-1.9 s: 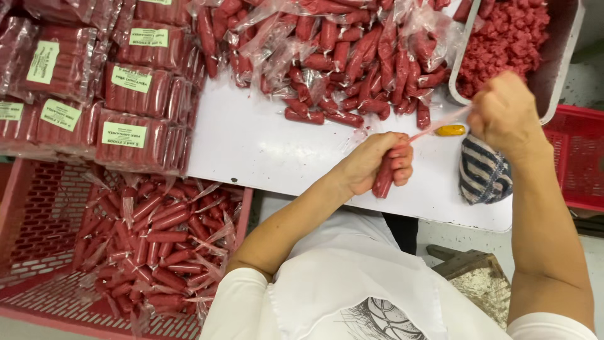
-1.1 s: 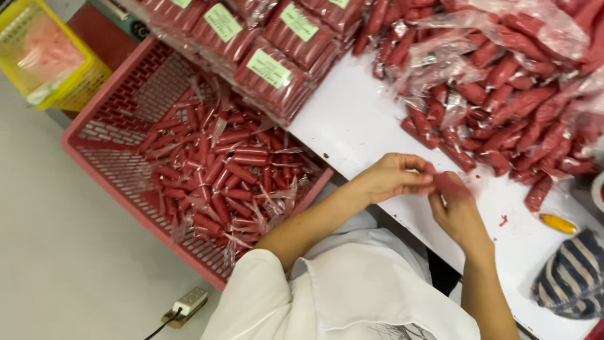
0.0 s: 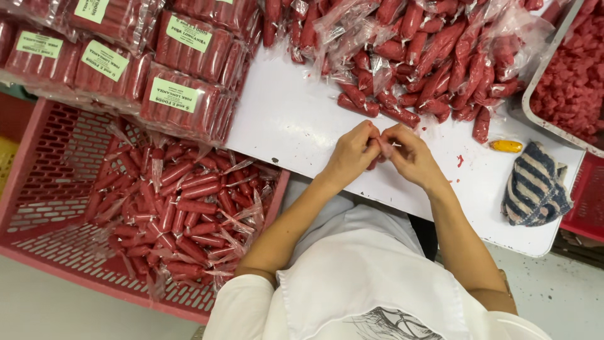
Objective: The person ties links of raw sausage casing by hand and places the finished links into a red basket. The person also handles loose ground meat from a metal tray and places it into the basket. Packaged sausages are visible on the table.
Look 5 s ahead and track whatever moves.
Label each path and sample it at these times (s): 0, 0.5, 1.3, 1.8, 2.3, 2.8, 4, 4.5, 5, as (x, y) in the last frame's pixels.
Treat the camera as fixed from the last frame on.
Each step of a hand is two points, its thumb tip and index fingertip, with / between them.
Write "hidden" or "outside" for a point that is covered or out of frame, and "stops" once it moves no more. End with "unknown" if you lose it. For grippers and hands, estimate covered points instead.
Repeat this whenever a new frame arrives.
red sausage link in clear casing: (377, 151) (408, 171) hidden hidden hidden hidden hidden hidden hidden
red sausage link in clear casing: (400, 114) (400, 114) (393, 119) (438, 165) (396, 199) (403, 190) (391, 162) (399, 166) (390, 150)
left hand: (377, 142)/(375, 143) (417, 171)/(414, 168) (266, 175)/(253, 170) (430, 175)/(454, 157) (423, 179)/(421, 197) (425, 163)/(427, 175) (396, 141)/(396, 136) (407, 148)/(405, 147) (390, 140)/(394, 147)
right hand: (383, 149)/(379, 140) (416, 155)/(415, 155) (401, 134)/(411, 128) (467, 179)/(463, 166) (419, 124)/(421, 130) (441, 103)/(443, 114) (402, 149)/(390, 150) (409, 148)/(409, 141) (393, 145)/(390, 141)

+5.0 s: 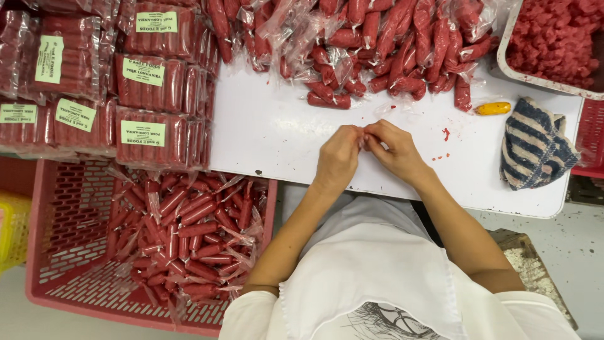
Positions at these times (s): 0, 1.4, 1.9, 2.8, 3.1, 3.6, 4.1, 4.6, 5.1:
red sausage link in clear casing: (327, 100) (369, 135) (369, 133) (405, 162) (385, 140) (372, 142) (458, 132) (415, 128) (366, 166)
left hand: (357, 134)/(362, 140) (356, 133)/(359, 131) (370, 142)/(371, 140) (381, 150)/(382, 142) (352, 148)/(351, 144) (378, 121)/(389, 122) (491, 113)/(485, 120) (434, 101)/(438, 115) (360, 162)/(361, 154)
right hand: (366, 137)/(361, 133) (367, 148)/(366, 136) (384, 129)/(378, 133) (395, 145)/(388, 141) (363, 150)/(361, 135) (417, 123)/(406, 98) (491, 115)/(502, 115) (559, 34)/(571, 18) (365, 145)/(359, 145)

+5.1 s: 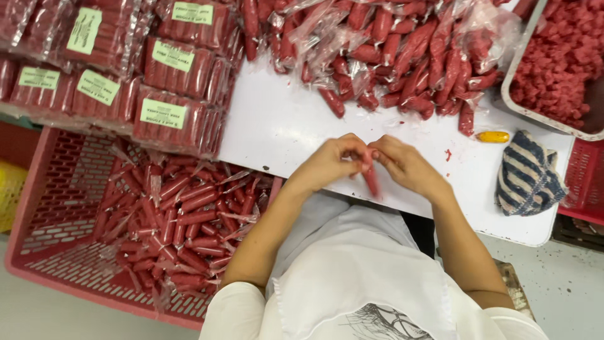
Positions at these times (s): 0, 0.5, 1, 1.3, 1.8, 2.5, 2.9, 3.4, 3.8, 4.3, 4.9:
red sausage link in clear casing: (370, 176) (389, 151) (385, 157) (385, 157) (378, 168) hidden hidden hidden hidden hidden hidden
red sausage link in clear casing: (331, 101) (331, 101) (331, 101) (331, 101) (331, 101) (338, 120) (353, 160) (422, 157) (443, 146) (417, 142) (399, 123)
left hand: (366, 169)/(369, 162) (389, 155)/(387, 152) (383, 150)/(384, 151) (388, 154)/(393, 156) (384, 164)/(389, 165) (342, 135)/(334, 97) (360, 173)/(363, 154) (439, 144)/(445, 148) (475, 128)/(468, 140) (437, 119)/(440, 133) (388, 149)/(385, 144)
right hand: (372, 155)/(367, 154) (395, 146)/(390, 152) (392, 151)/(391, 141) (392, 148)/(389, 147) (419, 130)/(419, 131) (384, 159)/(379, 156) (377, 147)/(369, 145) (462, 152)/(456, 120) (464, 132)/(478, 133) (581, 90)/(581, 56) (390, 159)/(392, 155)

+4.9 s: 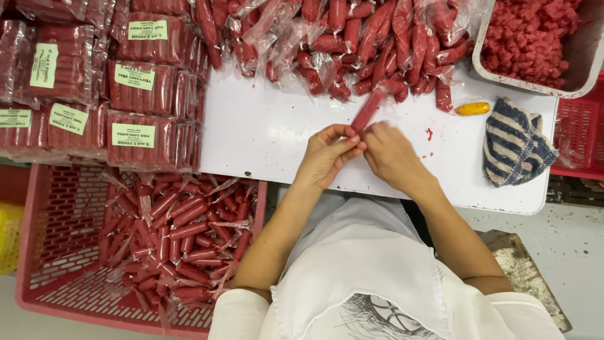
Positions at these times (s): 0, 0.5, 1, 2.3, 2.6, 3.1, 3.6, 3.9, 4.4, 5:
red sausage link in clear casing: (368, 110) (380, 141) (351, 141) hidden hidden hidden hidden hidden hidden hidden
red sausage link in clear casing: hidden hidden hidden (398, 47) (414, 94) (332, 158) (385, 136) (406, 147) (360, 136) (391, 171)
left hand: (358, 139)/(355, 134) (379, 134)/(376, 131) (349, 135)/(349, 136) (286, 162)/(283, 146) (415, 94)/(414, 110) (332, 131)/(351, 135) (394, 120)/(391, 131) (426, 121)/(410, 130) (360, 133)/(368, 139) (376, 162)/(372, 158)
right hand: (364, 148)/(365, 144) (383, 138)/(382, 138) (360, 133)/(353, 126) (423, 39)/(415, 37) (431, 89)/(424, 79) (366, 109)/(348, 98) (392, 128)/(408, 122) (478, 106)/(481, 106) (484, 97)/(503, 76) (381, 166)/(371, 155)

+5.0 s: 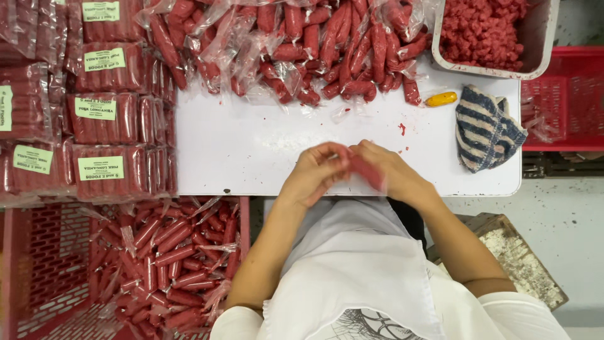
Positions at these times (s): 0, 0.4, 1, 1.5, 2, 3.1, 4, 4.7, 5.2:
red sausage link in clear casing: (366, 170) (359, 144) (340, 152) (358, 153) hidden hidden hidden hidden hidden
red sausage link in clear casing: hidden hidden hidden hidden (343, 77) (304, 156) (360, 151) (342, 167) (345, 152)
left hand: (349, 163)/(346, 159) (360, 146)/(357, 141) (335, 144)/(336, 150) (367, 146)/(362, 147) (240, 191)/(239, 200) (310, 132)/(322, 134) (372, 125)/(365, 136) (321, 163)/(319, 155) (347, 141)/(345, 135)
right hand: (356, 166)/(345, 156) (367, 139)/(364, 146) (346, 145)/(337, 140) (369, 139)/(370, 141) (356, 53)/(342, 41) (326, 132)/(295, 107) (443, 70)/(445, 68) (329, 163)/(321, 155) (354, 136)/(352, 140)

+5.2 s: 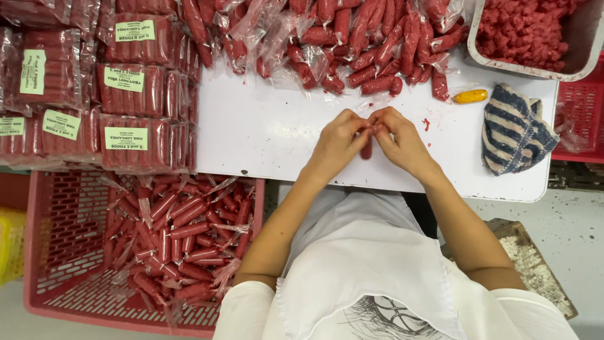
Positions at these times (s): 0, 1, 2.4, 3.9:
red sausage link in clear casing: (366, 143) (388, 149) hidden hidden
red sausage link in clear casing: (381, 85) (381, 85) (405, 172) (361, 108)
left hand: (370, 132)/(368, 126) (391, 152)/(388, 149) (423, 147)/(430, 159) (365, 104)/(365, 109)
right hand: (377, 127)/(374, 131) (392, 133)/(388, 136) (429, 120)/(430, 114) (430, 78)/(402, 59)

